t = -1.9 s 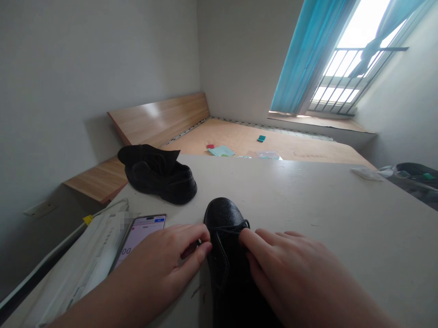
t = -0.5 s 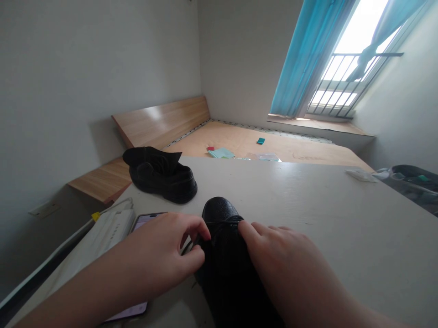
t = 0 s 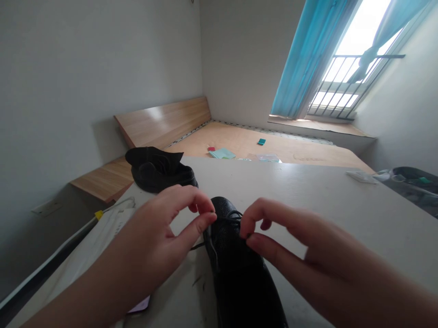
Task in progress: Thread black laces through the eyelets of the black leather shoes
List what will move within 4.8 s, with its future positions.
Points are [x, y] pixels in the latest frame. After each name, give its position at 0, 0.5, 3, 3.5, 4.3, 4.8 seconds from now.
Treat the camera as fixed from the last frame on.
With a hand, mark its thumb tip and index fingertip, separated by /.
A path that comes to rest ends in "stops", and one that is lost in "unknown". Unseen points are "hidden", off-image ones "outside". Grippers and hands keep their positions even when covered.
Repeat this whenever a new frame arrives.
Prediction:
black shoelace: [230, 220] [256, 182] hidden [234, 251] [237, 188] [248, 188]
right hand: [253, 230]/[246, 243] [254, 136]/[254, 142] unknown

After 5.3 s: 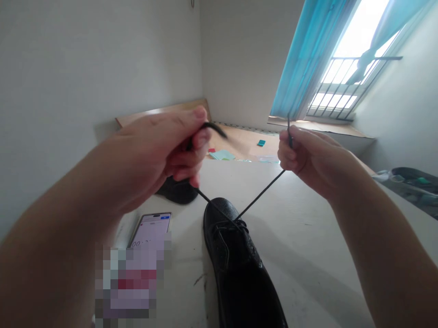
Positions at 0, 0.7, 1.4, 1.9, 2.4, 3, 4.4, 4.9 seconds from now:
black shoelace: [236, 217] [238, 226] [234, 227] [239, 224] [232, 229] [229, 228] hidden [247, 229]
black leather shoe: [240, 269] [240, 269] [240, 269] [237, 260] [238, 267] [238, 267] [239, 261] [239, 261]
right hand: [285, 129]/[282, 141] [262, 242]/[266, 258] [260, 240]/[248, 239] [258, 251]/[247, 254] [254, 245]/[248, 254] [243, 230]/[243, 239] unknown

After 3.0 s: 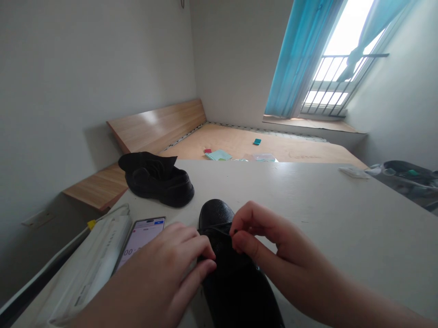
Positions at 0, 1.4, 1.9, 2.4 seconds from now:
black shoelace: [222, 232] hidden [238, 233] [218, 233]

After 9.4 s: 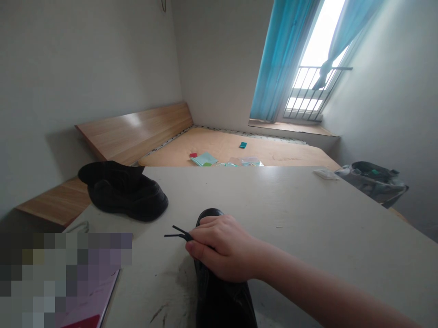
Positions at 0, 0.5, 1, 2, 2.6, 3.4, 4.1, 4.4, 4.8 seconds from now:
black shoelace: [185, 236] [185, 235] [226, 217] [223, 210] [217, 225] [226, 254] [203, 255] [217, 253] [221, 259]
black leather shoe: [220, 281] [222, 288] stops
right hand: [187, 246]/[210, 253] [187, 245]/[207, 257] [218, 196]/[213, 225] [240, 202]/[231, 206] [215, 253]/[224, 254] [226, 228]/[217, 233] [231, 225]/[235, 234] [226, 261]/[243, 262] [238, 254]/[255, 264]

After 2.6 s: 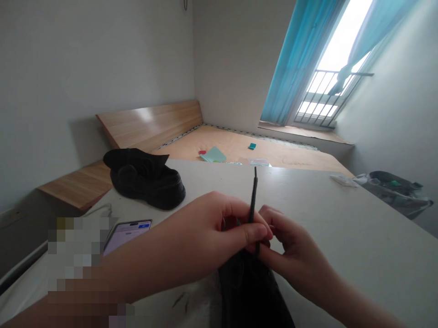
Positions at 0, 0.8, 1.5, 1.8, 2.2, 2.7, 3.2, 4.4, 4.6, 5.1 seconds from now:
black shoelace: [253, 214] [269, 242] [235, 244] [247, 244] [256, 250] [268, 244] [262, 238] [259, 236] [260, 236] [252, 235]
left hand: [268, 229]/[269, 246] [255, 234]/[261, 250] [191, 231]/[205, 224] [233, 256]/[224, 251] [228, 258]/[224, 280] [266, 248]/[257, 260] [255, 241]/[253, 253] [259, 240]/[248, 228] [259, 235]/[253, 238] [252, 234]/[260, 247]
right hand: [248, 243]/[258, 244] [267, 216]/[254, 222] [260, 218]/[259, 229] [257, 253]/[273, 256] [273, 246]/[290, 258] [275, 247]/[274, 254] [267, 244]/[257, 242] [259, 235]/[261, 248] [262, 234]/[259, 245] [259, 235]/[256, 247]

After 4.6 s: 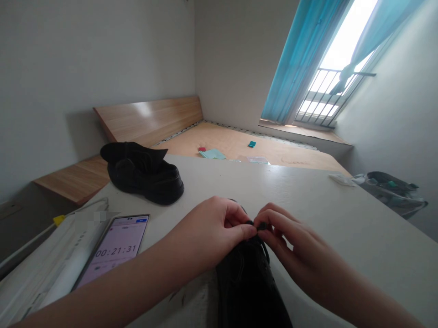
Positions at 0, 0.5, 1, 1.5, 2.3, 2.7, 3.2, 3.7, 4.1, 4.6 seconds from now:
black shoelace: [259, 231] [250, 230] [251, 231] [248, 233] [249, 230] [246, 230] [250, 241] [256, 249] [262, 256] [255, 248]
left hand: [257, 230]/[251, 234] [250, 229]/[258, 243] [256, 225]/[249, 247] [253, 232]/[250, 243] [256, 237]/[250, 243] [249, 237]/[248, 241] [243, 244]/[256, 247] [256, 242]/[257, 245] [254, 236]/[257, 246] [237, 246]/[236, 257]
right hand: [261, 230]/[257, 240] [257, 230]/[254, 242] [256, 231]/[255, 235] [249, 245]/[250, 243] [254, 234]/[255, 237] [254, 241]/[247, 244] [249, 241]/[252, 248] [258, 230]/[249, 237] [252, 236]/[252, 242] [253, 222]/[254, 235]

